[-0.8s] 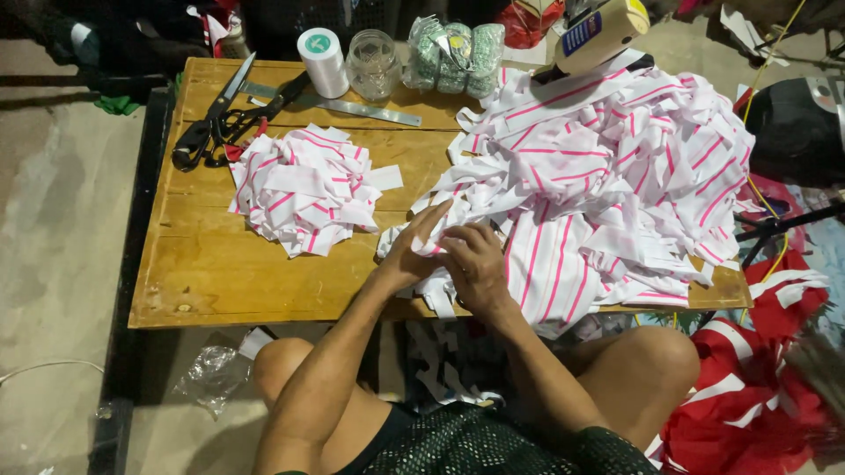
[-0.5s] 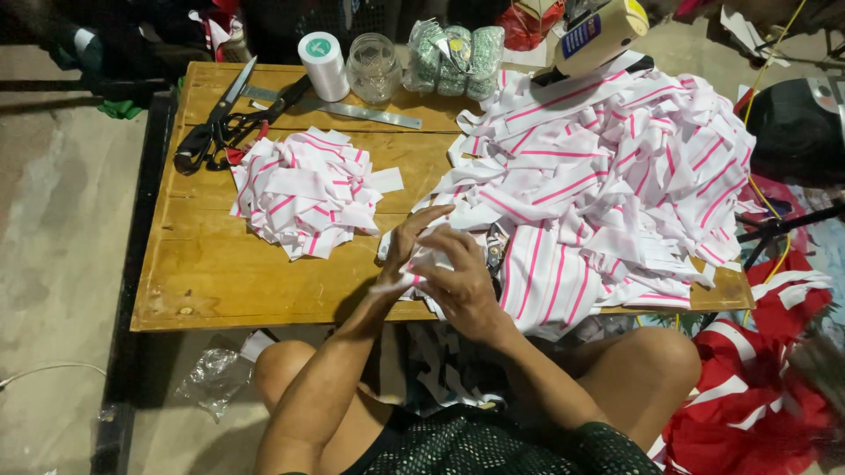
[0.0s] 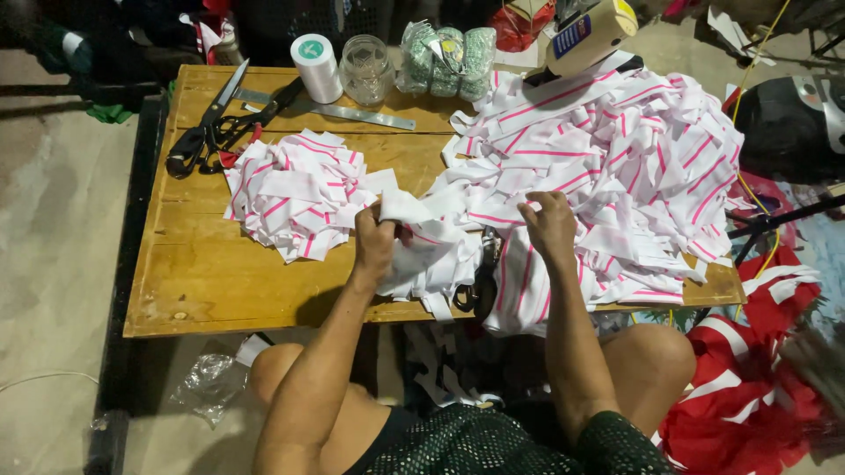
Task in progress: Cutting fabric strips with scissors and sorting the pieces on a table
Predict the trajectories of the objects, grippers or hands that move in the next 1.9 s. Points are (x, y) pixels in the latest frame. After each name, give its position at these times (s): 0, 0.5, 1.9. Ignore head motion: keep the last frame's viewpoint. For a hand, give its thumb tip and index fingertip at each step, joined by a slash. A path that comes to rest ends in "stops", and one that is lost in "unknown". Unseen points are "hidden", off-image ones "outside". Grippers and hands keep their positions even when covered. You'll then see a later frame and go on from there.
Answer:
white fabric piece with pink stripe: (413, 219) (400, 217) (362, 224)
left hand: (399, 217)/(410, 219) (391, 221)/(403, 195) (333, 209)/(344, 194)
right hand: (515, 205)/(526, 195) (543, 195)/(538, 197) (451, 248)/(457, 236)

